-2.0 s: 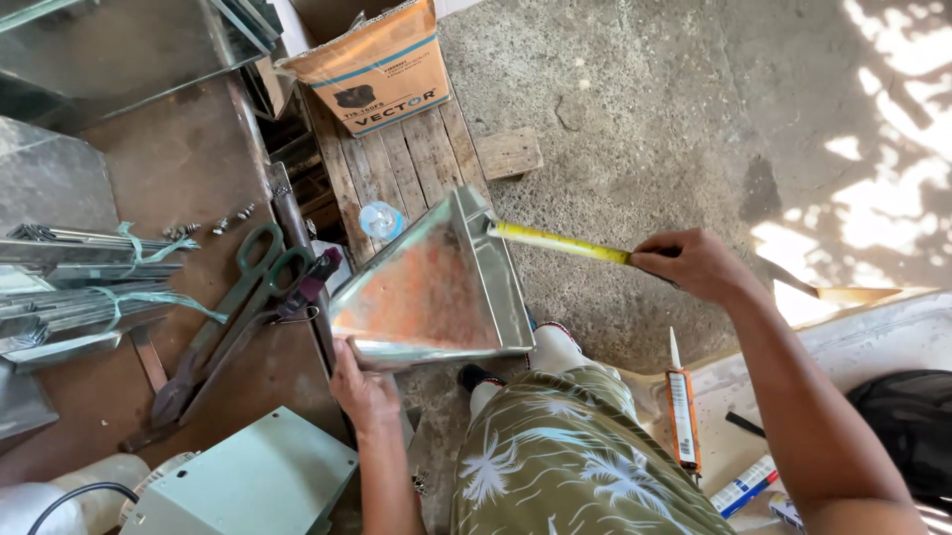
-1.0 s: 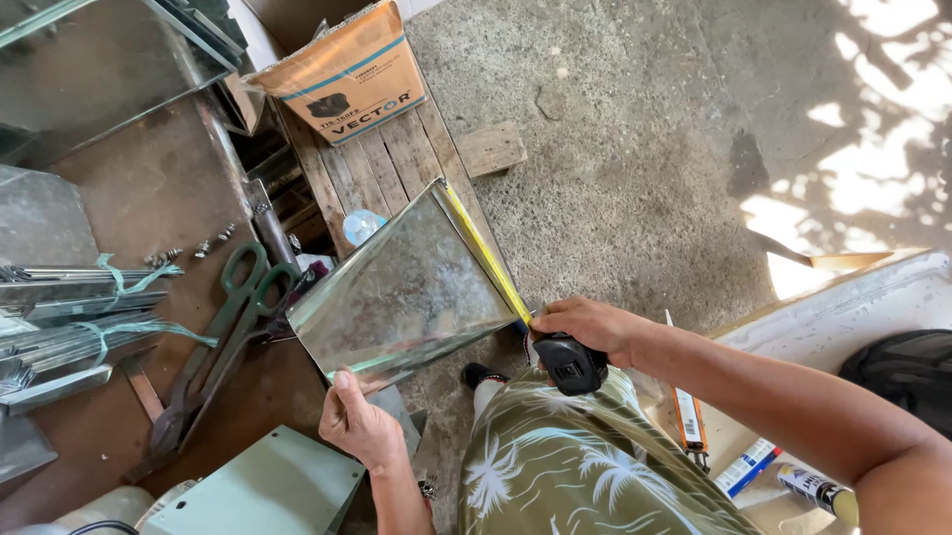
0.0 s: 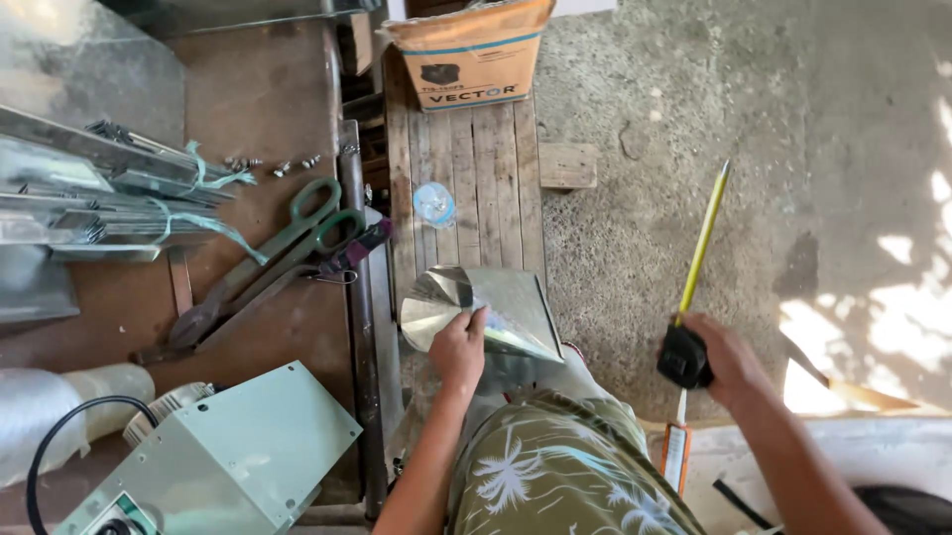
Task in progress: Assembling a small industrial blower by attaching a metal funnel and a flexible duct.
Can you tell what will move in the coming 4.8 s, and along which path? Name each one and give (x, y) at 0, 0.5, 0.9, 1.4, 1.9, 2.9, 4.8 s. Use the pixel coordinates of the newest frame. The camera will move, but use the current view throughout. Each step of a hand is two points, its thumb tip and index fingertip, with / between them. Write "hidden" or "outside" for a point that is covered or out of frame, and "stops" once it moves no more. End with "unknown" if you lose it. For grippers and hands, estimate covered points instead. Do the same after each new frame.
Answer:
sheet metal funnel: (483, 309) (511, 261) (345, 59) (265, 70) (172, 11) stops
black tape measure: (684, 357) (666, 346) (656, 316) (652, 352) (636, 317) (659, 328) hidden
flexible foil duct in white plastic bag: (33, 424) (33, 424) (33, 424) (33, 424) (33, 424) (33, 424) outside
small metal bolts: (277, 165) (277, 165) (277, 165) (277, 165) (303, 169) (274, 203) (251, 167)
left hand: (482, 308)/(472, 326) (526, 261)/(510, 274) (381, 98)/(362, 125) (302, 74)/(291, 80) (284, 167)/(281, 169) (328, 192)/(317, 194) outside
right hand: (685, 314)/(672, 321) (649, 313)/(640, 323) (641, 281)/(635, 297) (646, 337)/(645, 332) (626, 294)/(620, 295) (643, 312)/(637, 304) unknown

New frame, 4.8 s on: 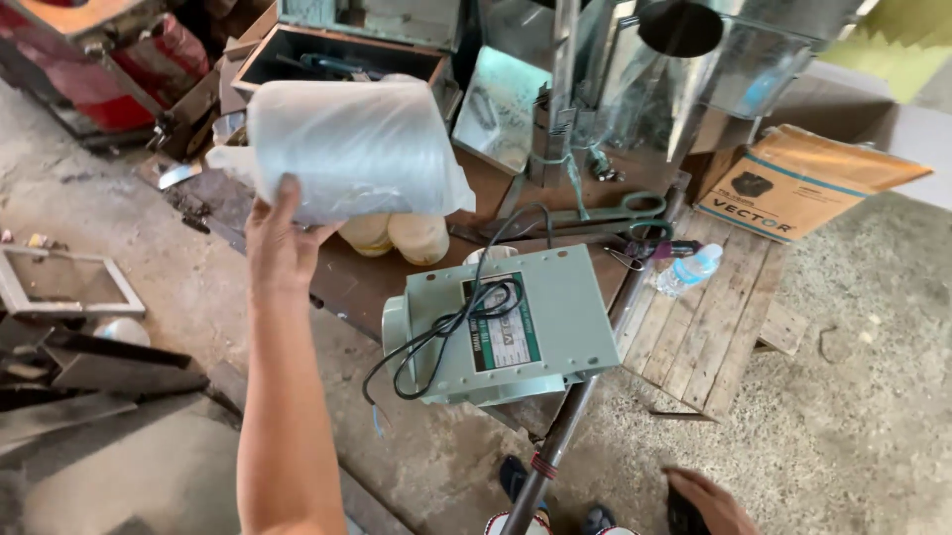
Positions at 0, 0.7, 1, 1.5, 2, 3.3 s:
black tape measure: hidden outside outside (876, 417) (802, 384) (794, 383)
flexible foil duct in white plastic bag: (354, 152) (854, 362) (838, 394) (812, 373) (769, 360) (772, 358)
left hand: (299, 187)/(290, 172) (805, 417)/(772, 352) (824, 458)/(815, 423) (771, 423)/(784, 404) (733, 404)/(721, 379) (714, 367)/(714, 378)

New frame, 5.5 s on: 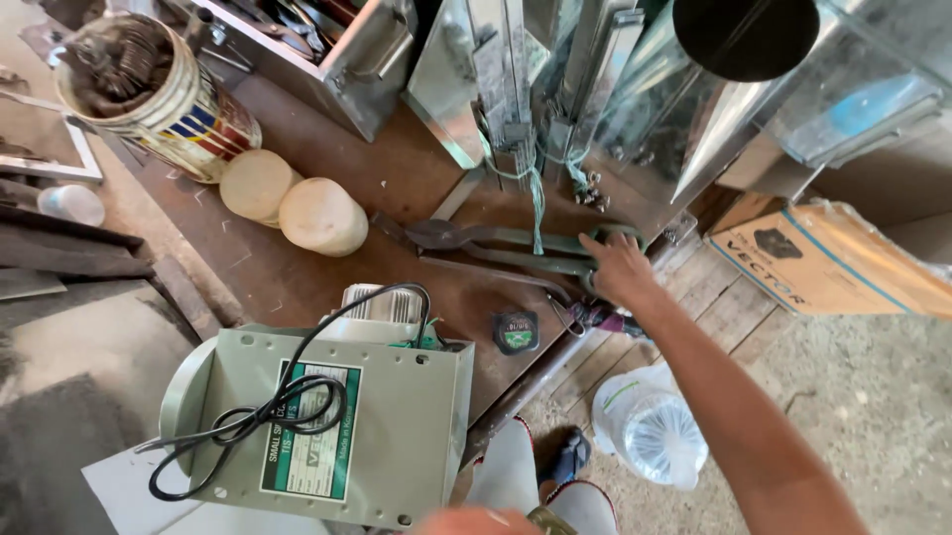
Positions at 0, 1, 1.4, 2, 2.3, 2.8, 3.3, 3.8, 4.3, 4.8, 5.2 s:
flexible foil duct in white plastic bag: (652, 428) (652, 428) (652, 428) (652, 428) (652, 428) (652, 428) (652, 428) (682, 403) (656, 399) (669, 403) (675, 403)
black tin snips with yellow bands: hidden (245, 50) (245, 50) (235, 42) outside (360, 312) (874, 510) outside outside outside (755, 533)
left hand: (480, 526)/(479, 493) (304, 90)/(303, 85) (323, 98)/(318, 99) (308, 78)/(307, 82) outside (299, 85)/(342, 171) (893, 390)/(863, 413) (720, 428)/(715, 414) (677, 414)/(663, 423) (691, 415)/(682, 429) (696, 433)/(694, 429)
right hand: (598, 279)/(583, 237) (568, 325)/(582, 293) (558, 319)/(575, 287) (554, 316)/(571, 284) (554, 319)/(570, 286) (558, 332)/(556, 308) outside/(775, 502) outside outside outside outside

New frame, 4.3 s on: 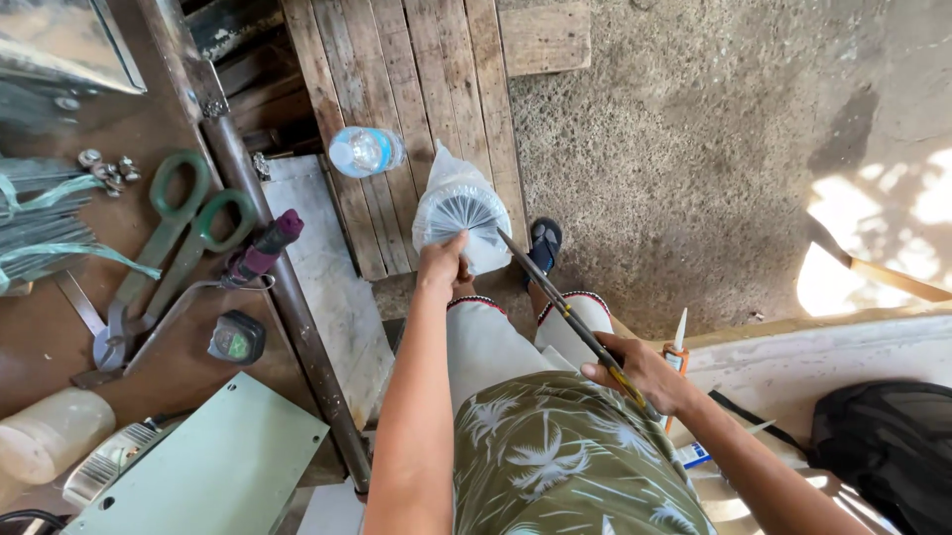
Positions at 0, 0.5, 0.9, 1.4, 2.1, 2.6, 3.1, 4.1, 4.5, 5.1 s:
flexible foil duct in white plastic bag: (461, 220) (463, 219) (464, 216) (471, 215) (470, 213) (474, 213) (474, 215) (475, 219) (497, 227) (485, 230)
black tin snips with yellow bands: (577, 324) (540, 319) (527, 310) (521, 310) (534, 289) (538, 266) (524, 259) (542, 252) (198, 319) (134, 275)
left hand: (463, 233)/(465, 249) (459, 233)/(471, 244) (474, 243)/(476, 236) (478, 245)/(480, 233) (466, 245)/(468, 234) (467, 249)/(472, 236) (469, 250)/(473, 238) (470, 249)/(473, 236) (496, 239)/(490, 236) (482, 241)/(490, 254)
right hand: (582, 369)/(587, 351) (546, 375)/(571, 348) (528, 374)/(570, 339) (512, 366)/(555, 349) (569, 340)/(594, 291) (608, 301)/(599, 253) (599, 276)/(586, 237) (600, 294)/(613, 263) (295, 328)/(266, 295) (453, 193)/(456, 187)

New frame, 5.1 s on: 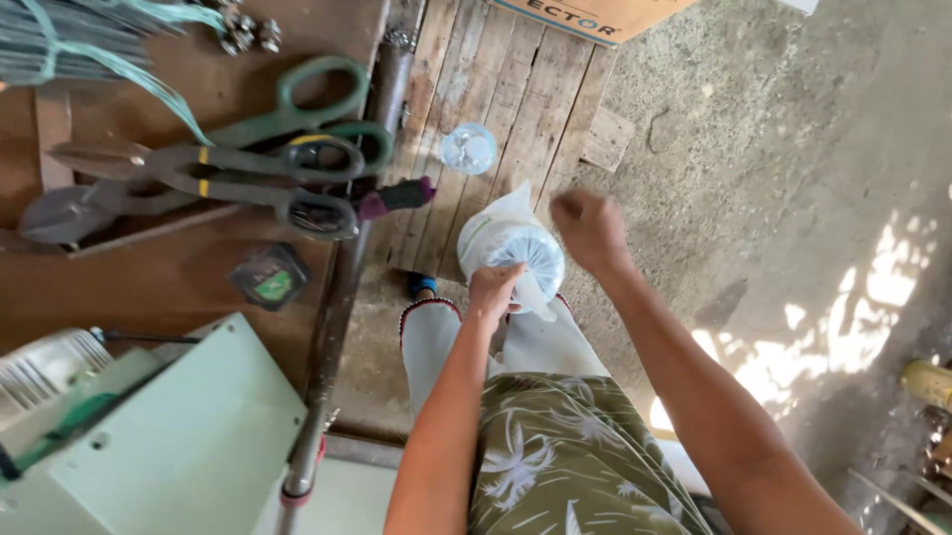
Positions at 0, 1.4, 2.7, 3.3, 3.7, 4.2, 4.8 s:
flexible foil duct in white plastic bag: (512, 257) (546, 253) (532, 246) stops
left hand: (520, 268)/(521, 282) (538, 292)/(532, 298) (455, 269)/(457, 249) (460, 250)/(471, 250) (466, 236)/(483, 230) (471, 244)/(502, 233) (462, 241)/(481, 221)
right hand: (544, 216)/(541, 211) (577, 261)/(577, 257) (618, 201)/(607, 207) (566, 204)/(531, 223) (562, 186)/(527, 203) (562, 204)/(527, 216) (559, 226)/(532, 233)

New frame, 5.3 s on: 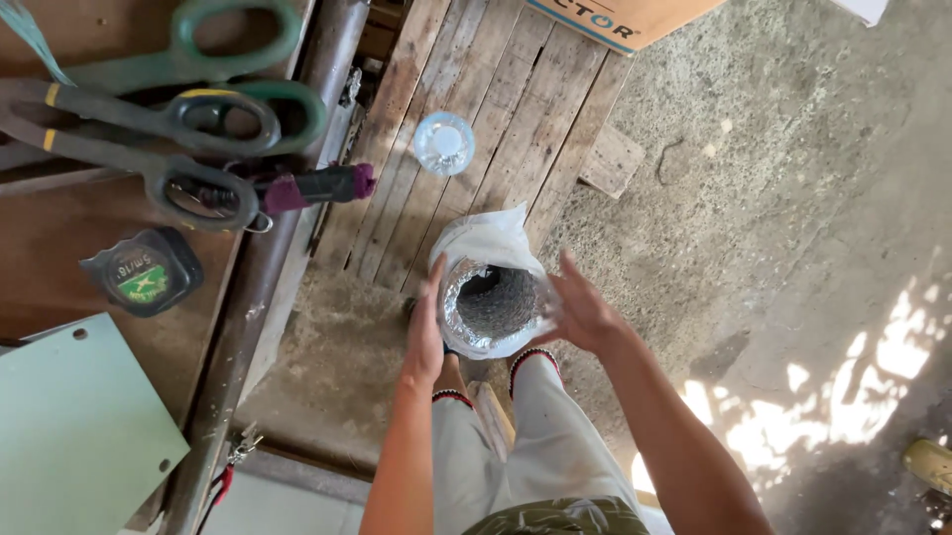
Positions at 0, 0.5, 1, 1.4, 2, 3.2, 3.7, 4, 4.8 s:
flexible foil duct in white plastic bag: (491, 290) (491, 297) (485, 289) (484, 283) (486, 287) (478, 296) (492, 319) (507, 320) (508, 320)
left hand: (421, 284)/(440, 254) (457, 261)/(446, 250) (437, 325)/(434, 334) (454, 329)/(459, 347) (429, 312)/(431, 316) (446, 315)/(431, 311) (459, 323)/(435, 308) (459, 304)/(445, 298) (542, 383)/(515, 365)
right hand: (565, 247)/(530, 266) (528, 264)/(532, 252) (541, 319)/(543, 316) (543, 312)/(526, 325) (539, 314)/(534, 320) (525, 285)/(533, 279) (548, 298)/(546, 278) (554, 293)/(549, 273) (549, 284)/(547, 267)

